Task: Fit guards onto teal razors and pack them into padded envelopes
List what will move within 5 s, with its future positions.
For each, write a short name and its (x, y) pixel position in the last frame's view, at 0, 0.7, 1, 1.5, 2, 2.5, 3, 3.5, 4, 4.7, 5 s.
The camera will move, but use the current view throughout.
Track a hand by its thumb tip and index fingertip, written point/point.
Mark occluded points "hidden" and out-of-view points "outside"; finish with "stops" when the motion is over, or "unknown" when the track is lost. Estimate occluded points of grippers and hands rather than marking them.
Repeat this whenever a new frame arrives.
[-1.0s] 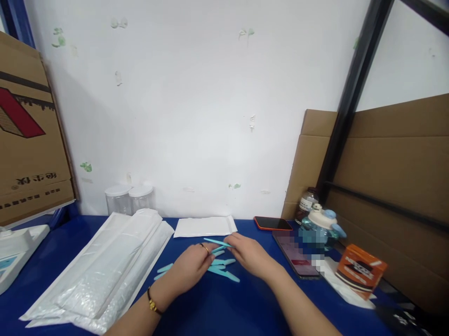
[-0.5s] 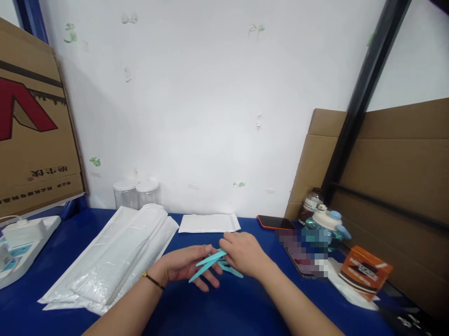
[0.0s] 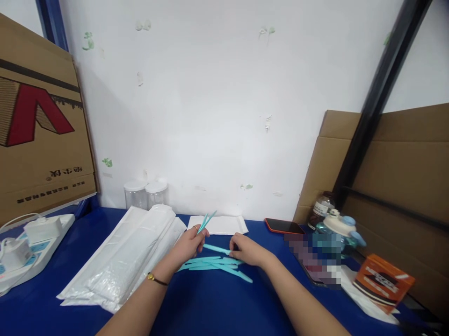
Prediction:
bunch of teal razors: (213, 265) (210, 232) (207, 232) (219, 245) (207, 232) (208, 232) (200, 225) (205, 229) (209, 239) (192, 232) (214, 247)
left hand: (207, 230)/(208, 236) (214, 235)/(212, 242) (214, 232)/(214, 236) (225, 245)/(224, 249) (215, 234)/(213, 238) (214, 236)/(210, 243) (204, 228)/(202, 235) (209, 233)/(206, 241) (213, 242)/(210, 246) (200, 223)/(198, 229) (222, 238)/(225, 242)
right hand: (232, 255)/(232, 252) (246, 267)/(244, 263) (247, 252)/(245, 252) (241, 233)/(240, 234) (238, 257)/(240, 254) (236, 261)/(233, 262) (231, 278)/(230, 273) (226, 245)/(222, 236) (222, 244)/(221, 241) (219, 256)/(215, 255) (234, 234)/(234, 234)

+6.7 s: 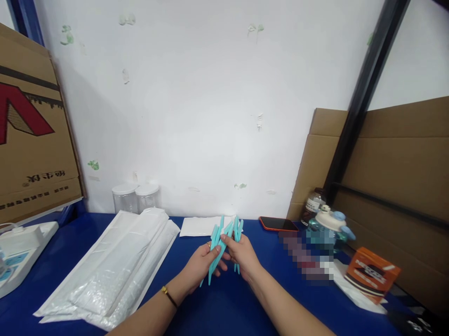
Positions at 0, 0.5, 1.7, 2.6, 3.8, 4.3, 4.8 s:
bunch of teal razors: (224, 246) (234, 249) (288, 221) (278, 238) (290, 229) (269, 215) (256, 206)
small white padded envelope: (209, 227) (209, 227) (226, 250) (228, 276) (252, 283) (249, 286) (242, 303)
left hand: (222, 244)/(227, 252) (226, 250)/(230, 247) (229, 248)/(224, 241) (237, 256)/(234, 225) (259, 254)/(258, 250) (252, 236)/(252, 237) (248, 251)/(252, 253)
right hand: (224, 234)/(226, 240) (221, 237)/(223, 242) (286, 207)/(282, 217) (264, 228)/(260, 236) (275, 221)/(272, 225) (254, 216)/(247, 214) (243, 200)/(248, 216)

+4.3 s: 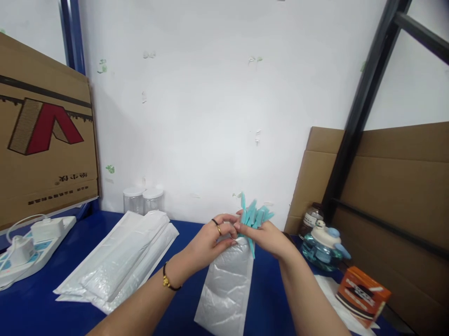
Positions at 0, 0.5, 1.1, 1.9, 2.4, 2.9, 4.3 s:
bunch of teal razors: (253, 224) (242, 216) (241, 222) (242, 224) hidden hidden hidden
small white padded envelope: (227, 285) (217, 300) (219, 265) (225, 255) (220, 261) (224, 253) (210, 240)
left hand: (236, 242)/(236, 243) (230, 255)/(234, 257) (228, 277)/(229, 251) (233, 264)/(230, 244) (229, 275)/(229, 251) (220, 283)/(224, 262) (202, 210)/(200, 219)
right hand: (238, 224)/(235, 223) (231, 210)/(235, 224) (225, 223)/(225, 224) (239, 205)/(233, 199) (236, 230)/(230, 220) (243, 215)/(243, 215) (241, 247)/(232, 245)

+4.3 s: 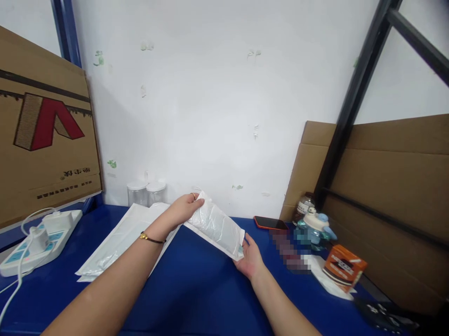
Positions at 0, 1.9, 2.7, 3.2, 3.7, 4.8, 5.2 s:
bunch of teal razors: hidden (236, 261) (226, 253) (225, 251) (215, 260) (233, 254) (233, 254)
small white padded envelope: (214, 226) (202, 240) (195, 243) (176, 229) hidden (216, 221) (214, 215)
right hand: (242, 232)/(233, 231) (231, 263)/(227, 261) (222, 260)/(221, 255) (237, 262)/(235, 259) (221, 275)/(220, 260) (238, 238)/(237, 232) (246, 232)/(247, 233)

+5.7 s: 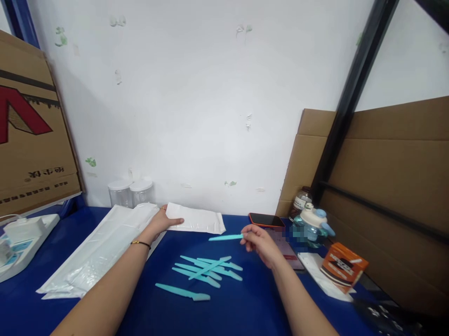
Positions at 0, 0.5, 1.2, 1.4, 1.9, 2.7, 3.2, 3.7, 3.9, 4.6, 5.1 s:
bunch of teal razors: (207, 269) (207, 269) (207, 269) (207, 269) (207, 269) (207, 269) (207, 269) (207, 269) (207, 269) (197, 271) (185, 255)
small white padded envelope: (195, 219) (207, 220) (195, 243) (199, 241) (218, 220) (232, 219) (231, 221) (193, 202) (204, 223) stops
teal razor: (227, 237) (209, 259) hidden hidden hidden hidden hidden hidden hidden hidden hidden
teal razor: hidden hidden hidden hidden hidden hidden hidden (253, 222) (217, 246) hidden hidden
left hand: (182, 217)/(176, 209) (195, 220)/(189, 211) (183, 227)/(186, 204) (183, 226)/(188, 205) (202, 215)/(200, 195) (213, 199)/(222, 179) (217, 216)/(216, 196) (182, 205)/(175, 195) (188, 220)/(180, 209) (199, 288)/(204, 251) (186, 271)/(196, 245)
right hand: (244, 234)/(243, 234) (225, 253)/(224, 254) (237, 237)/(236, 242) (239, 235)/(238, 236) (237, 237)/(234, 229) (242, 237)/(244, 234) (243, 236)/(244, 236) (262, 226)/(263, 230) (240, 243)/(240, 246) (206, 280)/(204, 255) (204, 257)/(199, 248)

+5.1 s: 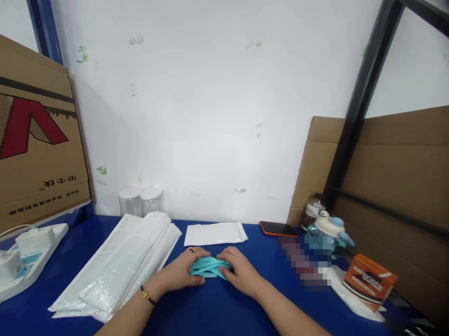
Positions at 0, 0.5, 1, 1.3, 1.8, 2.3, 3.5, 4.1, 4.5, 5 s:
bunch of teal razors: (209, 267) (220, 275) (197, 285) (194, 283) (199, 273) (197, 280) (189, 277) stops
teal razor: hidden hidden hidden hidden hidden (198, 264) (198, 264) (197, 263) (196, 251) (221, 270)
left hand: (203, 284)/(211, 255) (209, 282)/(212, 274) (193, 286)/(193, 276) (189, 268)/(189, 273) (204, 286)/(195, 273) (192, 273)/(190, 272) (230, 280)/(227, 268) (182, 268)/(188, 256) (191, 254)/(191, 257) (225, 270)/(221, 270)
right hand: (221, 268)/(215, 258) (224, 281)/(216, 259) (206, 273)/(197, 256) (208, 270)/(201, 253) (209, 268)/(203, 254) (222, 258)/(211, 249) (259, 264)/(261, 255) (216, 254)/(213, 253) (208, 248)/(208, 249) (234, 239)/(231, 243)

